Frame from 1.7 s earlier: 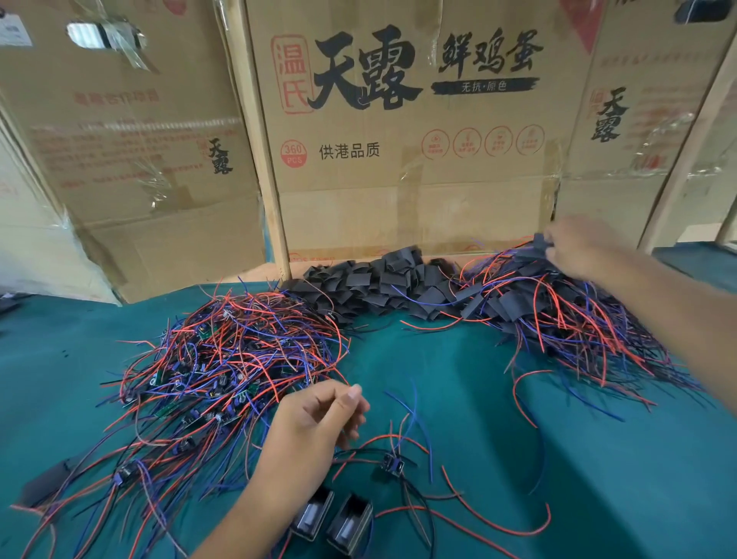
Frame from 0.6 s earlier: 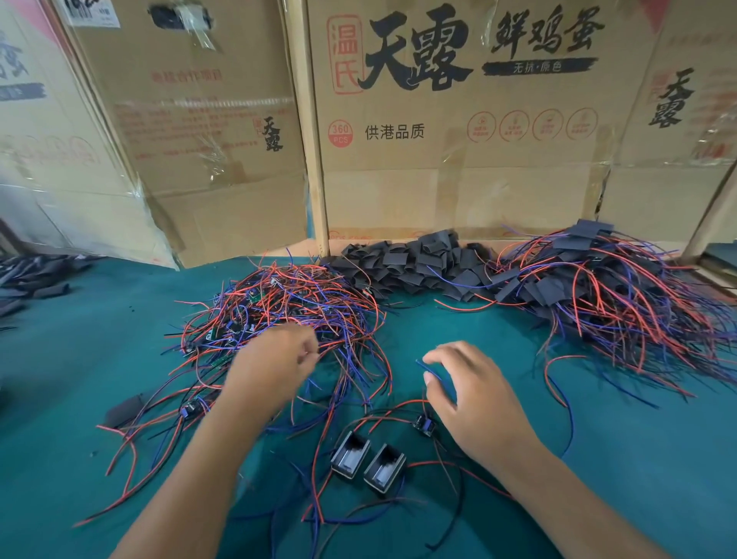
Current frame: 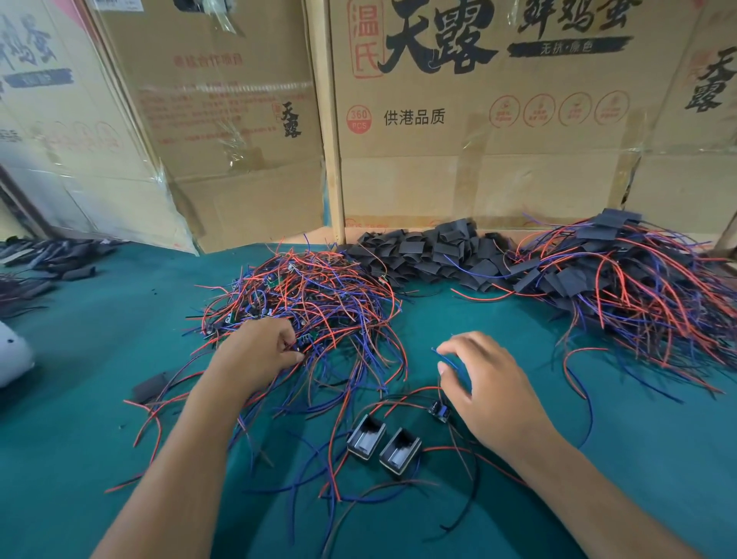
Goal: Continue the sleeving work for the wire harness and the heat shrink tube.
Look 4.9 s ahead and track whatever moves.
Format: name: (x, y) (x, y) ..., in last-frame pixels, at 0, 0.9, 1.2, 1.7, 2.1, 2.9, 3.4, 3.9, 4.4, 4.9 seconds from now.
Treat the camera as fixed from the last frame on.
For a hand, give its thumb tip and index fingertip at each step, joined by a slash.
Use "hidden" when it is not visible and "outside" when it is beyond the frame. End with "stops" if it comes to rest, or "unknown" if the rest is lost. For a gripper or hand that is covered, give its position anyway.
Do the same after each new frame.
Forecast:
red and blue wire harness with circuit board: (295, 347) (262, 240) (384, 299) (425, 348) (433, 340) (328, 275) (337, 282) (388, 318) (401, 328) (328, 279)
black heat shrink tube: hidden hidden hidden hidden hidden hidden (414, 264) (418, 350) (421, 368) (429, 363)
left hand: (304, 353)/(291, 346) (261, 247)/(258, 230) (389, 315)/(383, 275) (424, 359)/(438, 323) (442, 348)/(436, 330) (326, 282)/(330, 281) (338, 292)/(351, 279) (401, 329)/(412, 313) (418, 343)/(423, 324) (332, 281)/(338, 266)
right hand: (444, 369)/(443, 359) (440, 364)/(437, 354) (429, 358)/(416, 353) (428, 353)/(432, 352) (430, 354)/(430, 346) (407, 274)/(411, 271) (418, 259)/(419, 263) (437, 362)/(430, 377) (425, 362)/(427, 364) (426, 386)/(428, 341)

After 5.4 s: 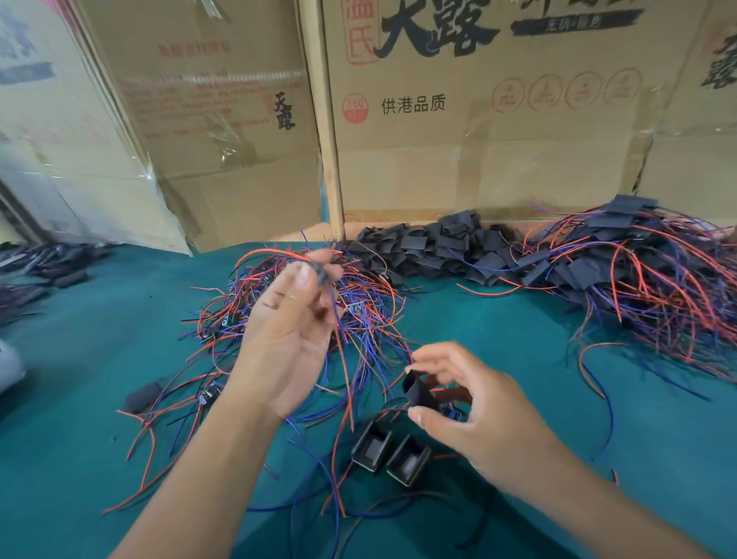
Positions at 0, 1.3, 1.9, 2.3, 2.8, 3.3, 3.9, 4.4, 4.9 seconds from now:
red and blue wire harness with circuit board: (316, 272) (388, 380) (384, 347) (369, 333) (373, 345) (392, 362) (430, 353) (443, 351) (464, 351)
black heat shrink tube: (419, 392) (466, 328) (495, 302) (521, 308) (500, 330) (472, 361) (466, 363) (464, 356) (470, 350)
left hand: (320, 269)/(331, 259) (413, 346)/(411, 373) (401, 343)/(414, 347) (382, 334)/(400, 329) (394, 345)/(408, 350) (396, 380)/(423, 342) (425, 368)/(441, 345) (431, 364)/(428, 349) (423, 365)/(427, 363)
right hand: (411, 412)/(413, 360) (461, 356)/(443, 311) (486, 332)/(482, 276) (507, 330)/(497, 266) (488, 350)/(472, 284) (451, 380)/(431, 336) (448, 379)/(434, 336) (445, 378)/(432, 331) (451, 370)/(439, 323)

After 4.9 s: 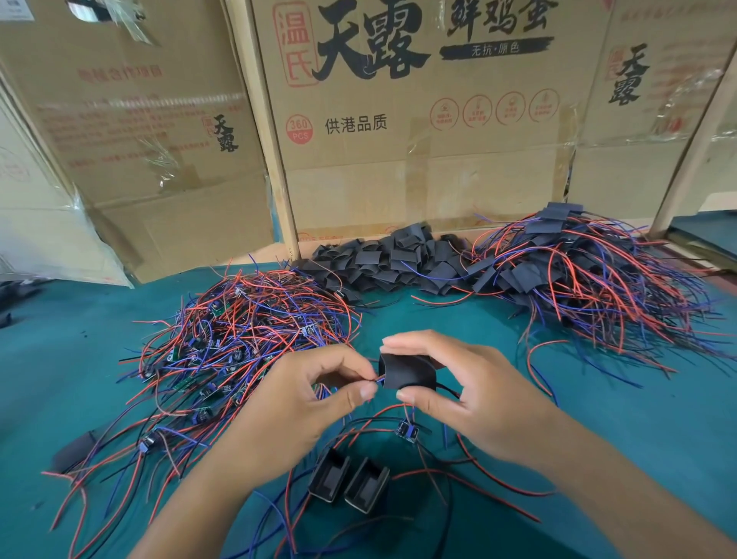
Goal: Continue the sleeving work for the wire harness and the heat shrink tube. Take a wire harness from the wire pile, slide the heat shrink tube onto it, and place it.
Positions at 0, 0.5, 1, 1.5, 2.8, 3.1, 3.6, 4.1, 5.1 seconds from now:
red and blue wire harness with circuit board: (402, 373) (395, 387) (484, 275) (553, 210) stops
black heat shrink tube: (408, 372) (399, 387) (488, 275) (553, 209) stops
red and blue wire harness with circuit board: hidden hidden hidden hidden (314, 319) (295, 252) (344, 333) (355, 358) (408, 332)
left hand: (374, 387)/(376, 385) (364, 390)/(365, 396) (351, 367)/(351, 354) (294, 348)/(293, 351) (330, 325)/(311, 315) (305, 237)/(302, 251) (338, 326)/(365, 328) (375, 354)/(366, 342) (383, 362)/(383, 379)
right hand: (401, 389)/(386, 343) (395, 406)/(384, 375) (477, 280)/(473, 271) (570, 208)/(565, 199) (408, 386)/(398, 374) (410, 382)/(404, 370) (410, 383)/(403, 372) (391, 391)/(391, 359) (455, 334)/(430, 335)

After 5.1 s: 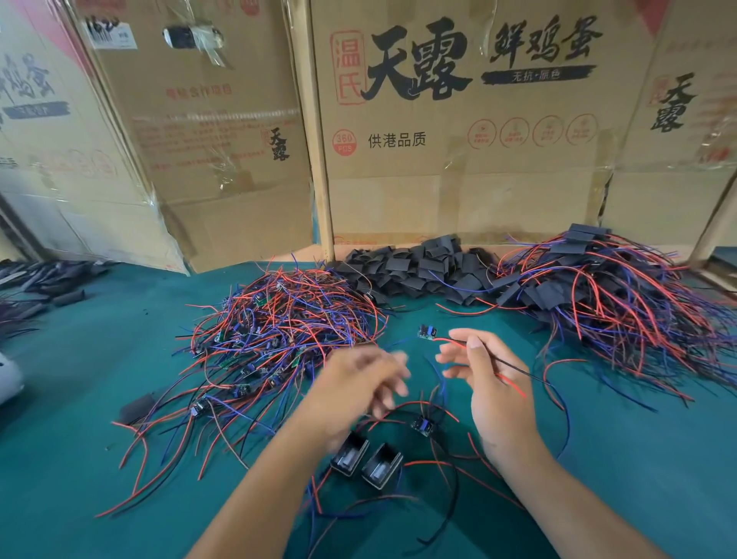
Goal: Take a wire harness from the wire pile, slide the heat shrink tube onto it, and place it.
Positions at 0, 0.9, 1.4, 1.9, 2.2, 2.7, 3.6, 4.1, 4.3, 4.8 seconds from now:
red and blue wire harness with circuit board: (430, 334) (320, 315) (328, 325) (344, 320) (388, 343) (397, 347) (311, 306) (309, 309) (308, 309) (366, 328)
black heat shrink tube: hidden hidden (378, 293) (429, 273) (426, 367) (424, 367) (460, 372) (445, 380) (444, 377) (440, 367)
left hand: (405, 358)/(404, 374) (331, 304)/(330, 341) (343, 308)/(351, 338) (358, 315)/(375, 332) (406, 349)/(421, 359) (411, 352)/(429, 356) (326, 304)/(339, 303) (326, 303)/(337, 312) (326, 303)/(338, 313) (382, 329)/(396, 334)
right hand: (473, 340)/(450, 338) (475, 298)/(467, 301) (379, 305)/(371, 293) (420, 271)/(420, 272) (405, 369)/(409, 384) (424, 381)/(422, 374) (453, 390)/(454, 366) (442, 397)/(441, 365) (442, 394)/(439, 361) (435, 381)/(436, 352)

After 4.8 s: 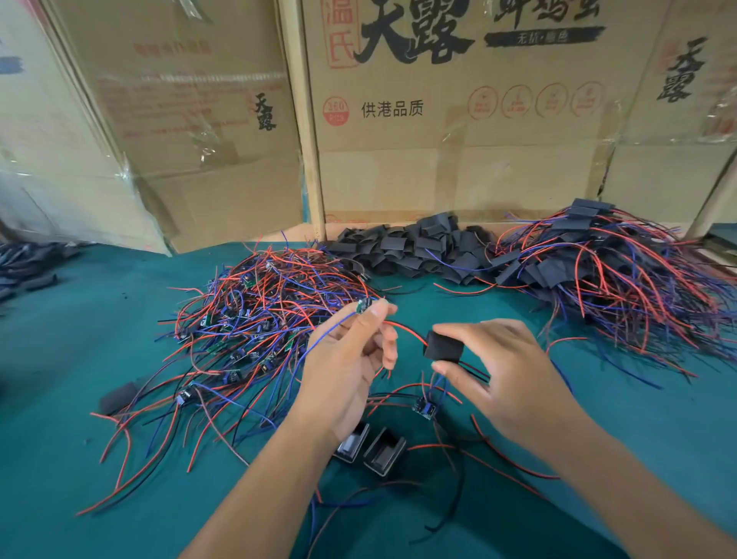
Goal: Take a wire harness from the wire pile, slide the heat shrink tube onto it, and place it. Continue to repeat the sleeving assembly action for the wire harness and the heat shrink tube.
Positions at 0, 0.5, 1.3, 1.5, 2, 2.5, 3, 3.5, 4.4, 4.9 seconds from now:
red and blue wire harness with circuit board: (366, 307) (421, 332) (426, 339) (425, 340) (425, 341) (431, 346) (434, 352) (437, 353) (583, 212) (587, 209)
black heat shrink tube: (444, 347) (445, 344) (445, 345) (443, 346) (442, 349) (442, 349) (439, 352) (439, 353) (583, 211) (587, 208)
left hand: (385, 307)/(399, 313) (420, 324)/(436, 329) (421, 333)/(408, 350) (421, 332)/(403, 351) (420, 333)/(404, 351) (426, 346)/(418, 352) (430, 354)/(426, 363) (430, 347)/(430, 361) (417, 345)/(427, 351) (346, 322)/(346, 336)
right hand: (440, 361)/(440, 332) (434, 360)/(431, 323) (435, 361)/(442, 329) (434, 363)/(439, 330) (433, 367)/(440, 333) (434, 363)/(439, 332) (431, 366)/(433, 335) (445, 363)/(440, 350) (602, 214)/(601, 208) (448, 349)/(443, 317)

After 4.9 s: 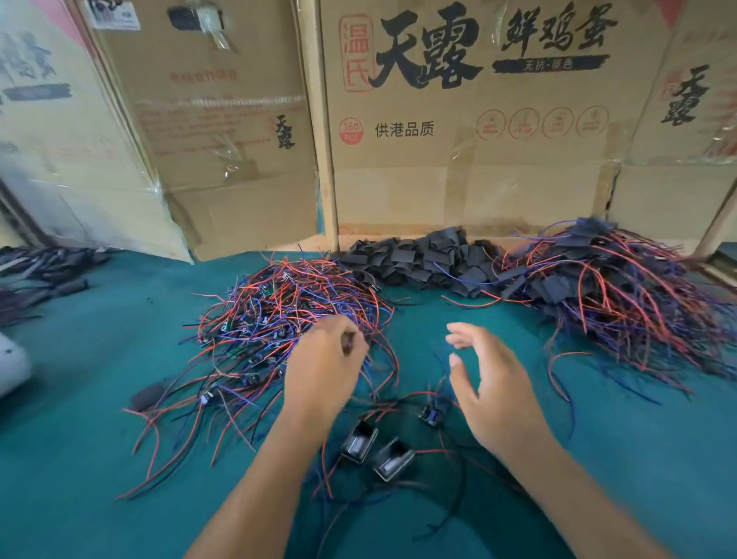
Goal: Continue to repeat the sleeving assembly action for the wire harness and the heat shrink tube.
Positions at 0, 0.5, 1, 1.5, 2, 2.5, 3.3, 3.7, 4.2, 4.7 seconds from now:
red and blue wire harness with circuit board: (210, 396) (210, 396) (219, 405) (266, 300) (327, 313) (314, 311) (317, 312) (352, 330) (366, 338) (331, 325)
black heat shrink tube: hidden hidden hidden hidden hidden hidden (383, 277) (399, 337) (448, 351) (476, 333)
left hand: (357, 333)/(357, 346) (218, 377)/(220, 378) (224, 415)/(228, 388) (265, 291)/(274, 283) (318, 306)/(334, 305) (300, 306)/(317, 306) (304, 308)/(323, 307) (364, 329)/(364, 325) (374, 333)/(362, 338) (342, 318)/(334, 323)
right hand: (453, 361)/(449, 331) (442, 377)/(436, 351) (442, 378)/(437, 355) (439, 378)/(433, 356) (454, 354)/(448, 342) (401, 272)/(402, 272) (381, 277)/(388, 283) (410, 341)/(412, 362) (446, 367)/(444, 343) (481, 344)/(483, 318)

